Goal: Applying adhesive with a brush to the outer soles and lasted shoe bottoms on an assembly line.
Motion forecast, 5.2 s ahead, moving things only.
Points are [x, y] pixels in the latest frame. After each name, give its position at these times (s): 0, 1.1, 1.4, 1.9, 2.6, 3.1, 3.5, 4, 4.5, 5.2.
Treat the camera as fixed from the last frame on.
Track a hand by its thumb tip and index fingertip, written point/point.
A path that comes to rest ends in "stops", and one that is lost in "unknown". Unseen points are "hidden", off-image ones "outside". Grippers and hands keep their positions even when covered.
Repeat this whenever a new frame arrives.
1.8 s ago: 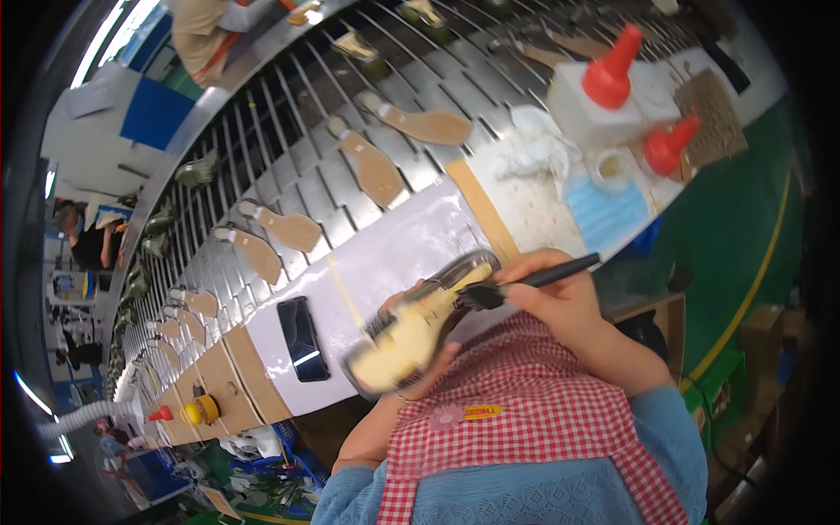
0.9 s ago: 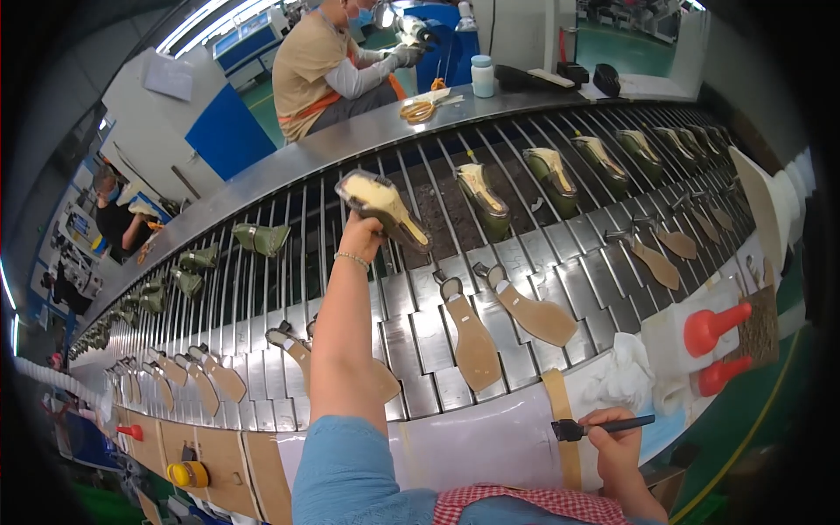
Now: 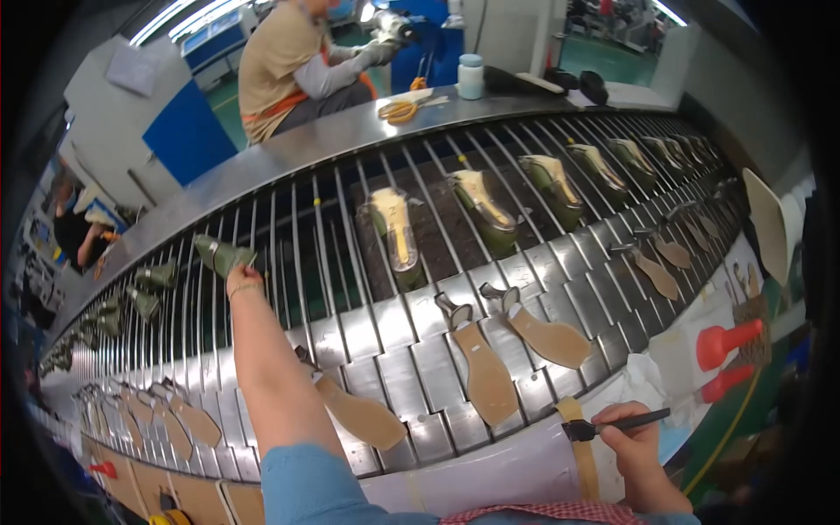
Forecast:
black glue brush: [614, 423] [634, 444] [663, 444] [698, 418] [699, 420] [681, 412] [696, 501] outside outside outside
green lasted shoe: [224, 256] [293, 279] [313, 322] outside outside outside outside outside outside outside
left hand: [260, 252]/[260, 254] [296, 293]/[288, 298] [264, 312]/[264, 299] [478, 480]/[470, 441] outside/[445, 493] outside/[505, 512] outside outside outside outside/[524, 524]
right hand: [603, 430]/[611, 415] [622, 451]/[630, 439] [653, 451]/[664, 438] [692, 425]/[701, 415] [691, 427]/[697, 417] [693, 405]/[680, 416] [698, 504]/[695, 494] outside outside outside

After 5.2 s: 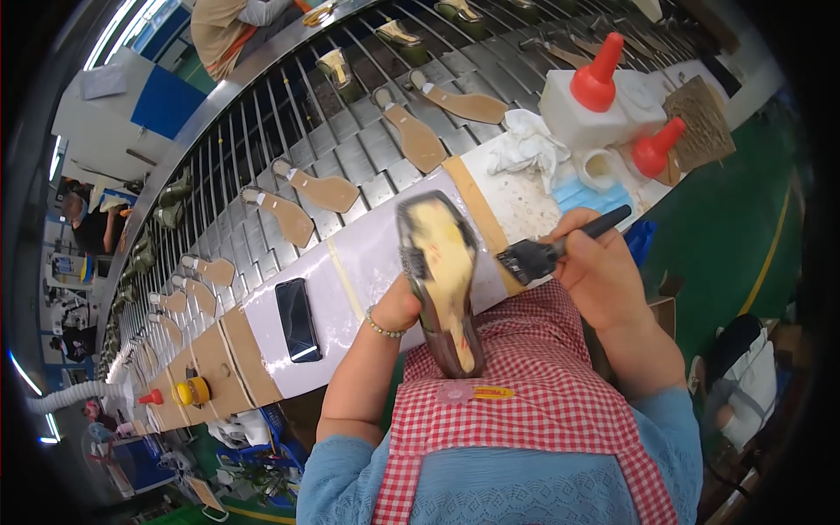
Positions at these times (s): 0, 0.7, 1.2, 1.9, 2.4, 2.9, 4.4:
black glue brush: [564, 244] [542, 281] [598, 240] [629, 174] [623, 174] [526, 325] [534, 288]
green lasted shoe: [441, 282] [469, 300] [458, 300] [424, 297] [412, 293] [456, 299] [382, 307]
left hand: [407, 304]/[458, 255] [441, 343]/[485, 280] [429, 334]/[469, 280] [389, 318]/[440, 278] [354, 279]/[431, 261] [412, 270]/[468, 270] [415, 334]/[365, 275]
right hand: [570, 243]/[560, 231] [515, 295]/[522, 278] [580, 255]/[582, 238] [622, 175]/[625, 170] [640, 172]/[631, 180] [517, 340]/[517, 318] [524, 296]/[524, 276]

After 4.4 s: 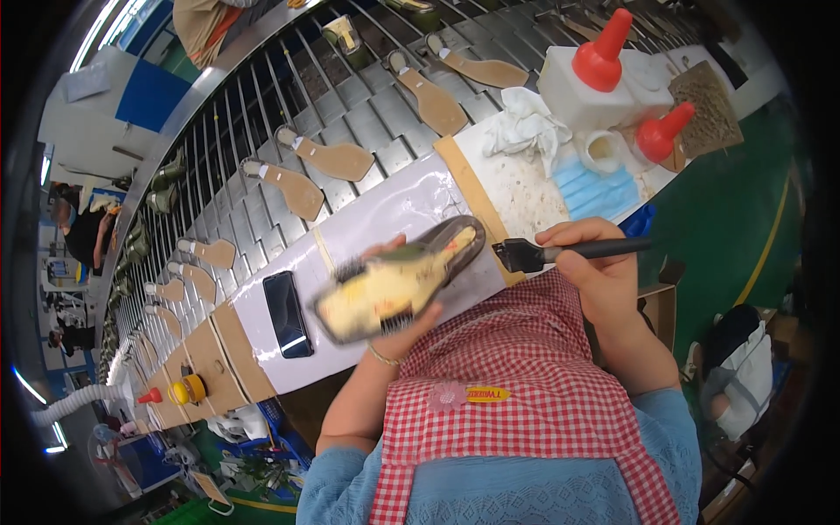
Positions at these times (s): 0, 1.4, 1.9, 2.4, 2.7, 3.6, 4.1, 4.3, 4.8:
black glue brush: [570, 251] [507, 292] [524, 242] [495, 187] [482, 180] [446, 253] [442, 254] [445, 254] [449, 255]
green lasted shoe: [398, 281] [415, 315] [294, 189] [263, 77] [288, 80] stops
left hand: [439, 306]/[382, 244] [453, 346]/[389, 286] [242, 192]/[273, 161] [269, 83]/[262, 68] [261, 80]/[255, 85] [350, 210]/[346, 204] stops
right hand: [560, 259]/[559, 238] [485, 295]/[491, 283] [511, 250]/[514, 235] [483, 196]/[487, 183] [472, 189]/[475, 175] [436, 260]/[436, 254] stops

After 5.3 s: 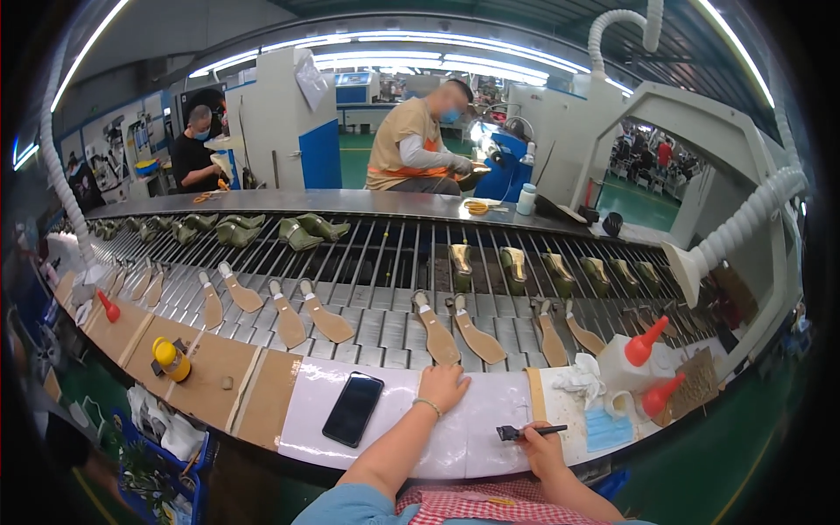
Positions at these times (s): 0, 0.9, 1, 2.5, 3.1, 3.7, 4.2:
black glue brush: [530, 432] [528, 428] [528, 428] [535, 424] [554, 406] [628, 408] [619, 409]
green lasted shoe: [323, 228] [323, 228] [323, 228] [362, 268] [354, 270] [398, 415] [427, 394]
left hand: [467, 379]/[460, 374] [466, 386]/[459, 372] [465, 386]/[459, 372] [352, 279]/[342, 264] [357, 241]/[360, 236] [424, 361]/[418, 372] [466, 391]/[462, 375]
right hand: [527, 430]/[530, 426] [528, 425]/[529, 423] [527, 426]/[528, 424] [528, 424]/[530, 418] [552, 407]/[554, 402] [622, 412]/[631, 405] [614, 414]/[620, 408]

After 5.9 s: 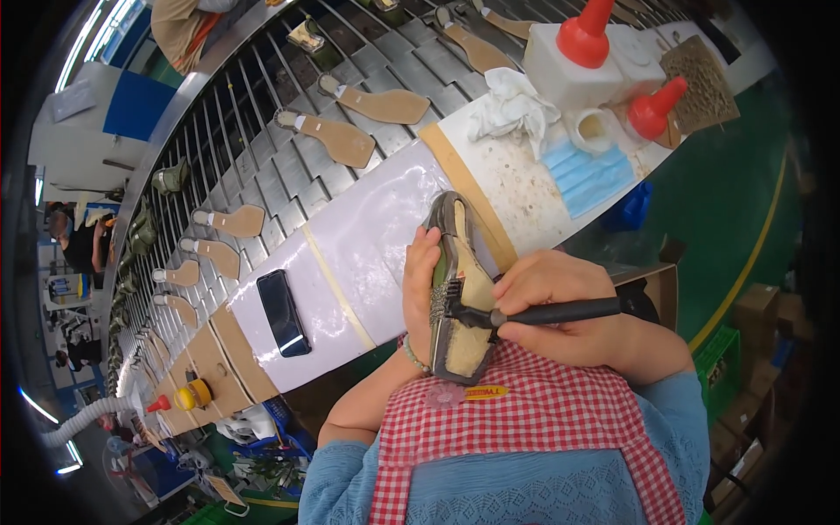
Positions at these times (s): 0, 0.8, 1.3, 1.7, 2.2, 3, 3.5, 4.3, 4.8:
black glue brush: [532, 314] [550, 225] [536, 305] [537, 321] [630, 138] [626, 147] [635, 144] [507, 354] [507, 359]
green lasted shoe: [459, 289] [413, 275] [435, 291] [453, 304] [419, 304] [397, 298] [411, 287] [422, 309] [423, 315]
left hand: [476, 285]/[431, 248] [409, 305]/[422, 238] unknown
right hand: [508, 328]/[515, 308] [568, 226]/[547, 208] [504, 319]/[511, 301] [508, 330]/[516, 313] [616, 147]/[625, 136] [622, 145]/[621, 142] [656, 149]/[642, 144] [480, 368]/[483, 351] [480, 375]/[483, 359]

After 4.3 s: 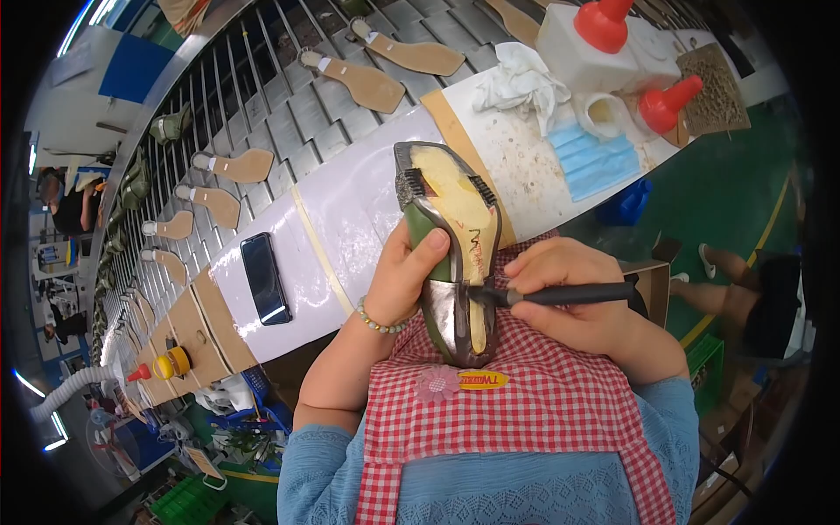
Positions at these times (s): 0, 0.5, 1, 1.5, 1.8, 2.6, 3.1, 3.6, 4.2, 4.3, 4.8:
black glue brush: [551, 294] [550, 300] [585, 219] [503, 230] [502, 237] [477, 247] [491, 178] [515, 148] [506, 124] [502, 121] [482, 87]
green lasted shoe: [453, 249] [452, 256] [359, 240] [407, 287] [403, 291] [394, 288] [275, 203] [225, 89] [268, 39] [278, 44] [305, 33]
left hand: [442, 231]/[455, 207] [444, 235]/[455, 213] [394, 260]/[366, 208] [442, 308]/[386, 252] [442, 311]/[384, 253] [433, 308]/[398, 253] [215, 204]/[243, 174] [210, 94]/[208, 79] [254, 43]/[248, 27] [260, 44]/[255, 33] [177, 101]/[195, 96]
right hand: [520, 310]/[526, 290] [519, 319]/[526, 299] [587, 229]/[576, 204] [483, 240]/[484, 223] [479, 240]/[481, 225] [457, 265]/[454, 247] [464, 193]/[465, 181] [495, 157]/[499, 144] [495, 130]/[498, 121] [494, 127]/[499, 117] [469, 88]/[481, 88]

